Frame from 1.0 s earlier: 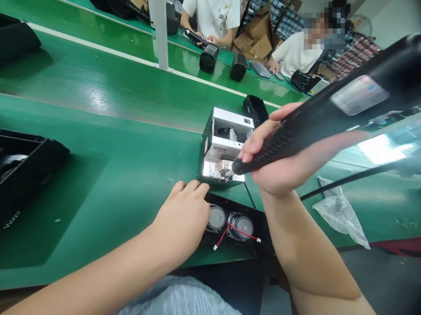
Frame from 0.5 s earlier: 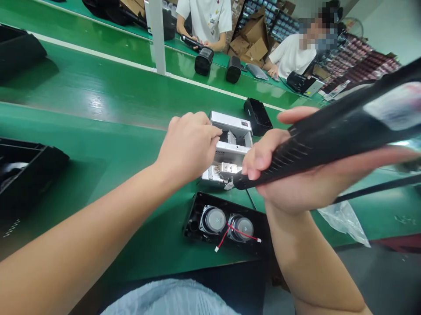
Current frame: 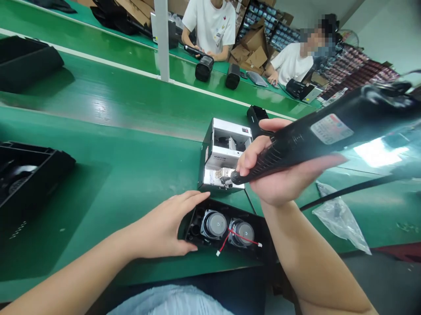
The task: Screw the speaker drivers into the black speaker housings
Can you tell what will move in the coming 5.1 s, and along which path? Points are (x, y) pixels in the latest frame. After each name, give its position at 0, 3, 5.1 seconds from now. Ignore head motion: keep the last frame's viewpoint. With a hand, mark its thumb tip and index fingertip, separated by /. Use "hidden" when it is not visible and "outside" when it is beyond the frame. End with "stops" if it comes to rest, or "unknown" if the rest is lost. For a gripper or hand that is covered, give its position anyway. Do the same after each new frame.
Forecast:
black electric screwdriver: (319, 136) (243, 302) (286, 178)
left hand: (189, 250)/(206, 194) (211, 251)/(212, 194) unknown
right hand: (372, 147)/(258, 127) (245, 295)/(217, 289) (299, 169)/(277, 161)

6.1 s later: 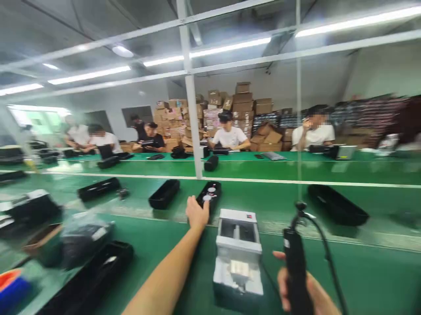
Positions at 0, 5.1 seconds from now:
black speaker housing with two drivers: (209, 196) (255, 197)

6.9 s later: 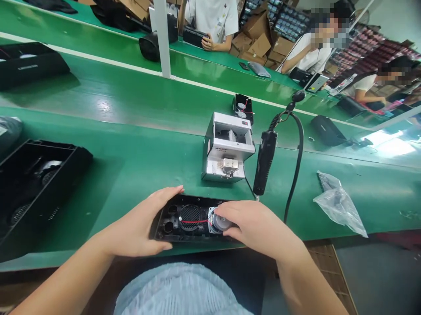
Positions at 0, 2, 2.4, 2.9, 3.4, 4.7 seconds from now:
black electric screwdriver: (264, 162) (269, 156) (300, 162) (340, 149) (307, 110) (315, 171)
silver speaker driver with red wire: (220, 220) (214, 214) stops
left hand: (169, 241)/(180, 189) (167, 218)/(174, 187) (208, 217)/(213, 209) (203, 220)/(213, 210) (205, 228)/(216, 213) (203, 224)/(212, 212)
right hand: (228, 231)/(217, 219) (264, 167)/(278, 152) (317, 158)/(286, 154) (379, 151)/(311, 140) (348, 129)/(268, 121) (368, 198)/(285, 149)

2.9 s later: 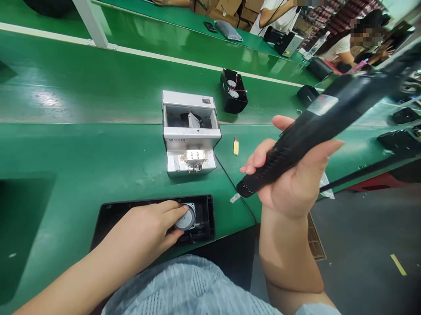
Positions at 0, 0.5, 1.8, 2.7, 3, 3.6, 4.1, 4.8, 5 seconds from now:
black electric screwdriver: (306, 131) hidden (271, 175) (248, 167) (237, 182) (223, 203) hidden hidden hidden
left hand: (175, 225)/(186, 211) (179, 232)/(190, 212) (176, 228)/(186, 212) (177, 230)/(187, 210) stops

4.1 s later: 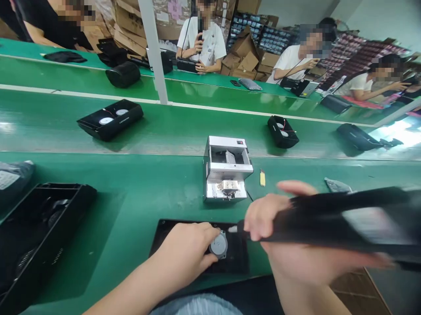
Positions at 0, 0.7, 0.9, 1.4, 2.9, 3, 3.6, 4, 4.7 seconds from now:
black electric screwdriver: (335, 223) (316, 178) (366, 245) (348, 297) outside outside (330, 167) (277, 149) (264, 194)
black speaker housing: (201, 246) (201, 246) (201, 246) (201, 246) (199, 246) (200, 246) (203, 237) (200, 238) (199, 239)
silver speaker driver with red wire: (218, 244) (218, 243) (218, 241) (220, 240) (222, 244) (221, 243) (225, 237) stops
left hand: (212, 256)/(219, 239) (213, 257)/(218, 237) (213, 253)/(219, 235) (214, 251)/(219, 236) (217, 253)/(218, 244) (217, 254)/(217, 243) (218, 247)/(223, 237) (209, 262)/(216, 260) (212, 257)/(216, 261)
right hand: (389, 247)/(278, 186) (370, 205)/(274, 151) unknown

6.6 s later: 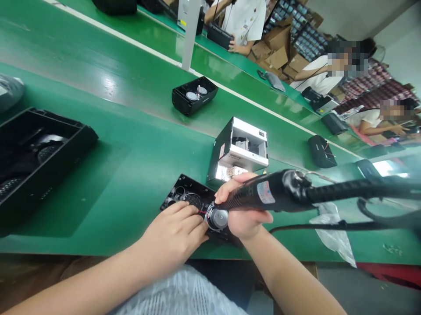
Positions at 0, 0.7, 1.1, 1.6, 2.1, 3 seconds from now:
black electric screwdriver: (263, 192) (323, 141) (328, 152) (317, 157) (368, 192) (304, 266)
black speaker housing: (203, 208) (212, 213) stops
left hand: (207, 230)/(206, 226) (190, 221)/(185, 211) (191, 222)/(186, 211) (191, 222)/(186, 211) (192, 222)/(187, 212) (195, 226)/(187, 217)
right hand: (271, 220)/(235, 181) (362, 158)/(293, 129) (370, 167)/(303, 126) (344, 179)/(282, 139) (420, 233)/(319, 151) (360, 307)/(278, 218)

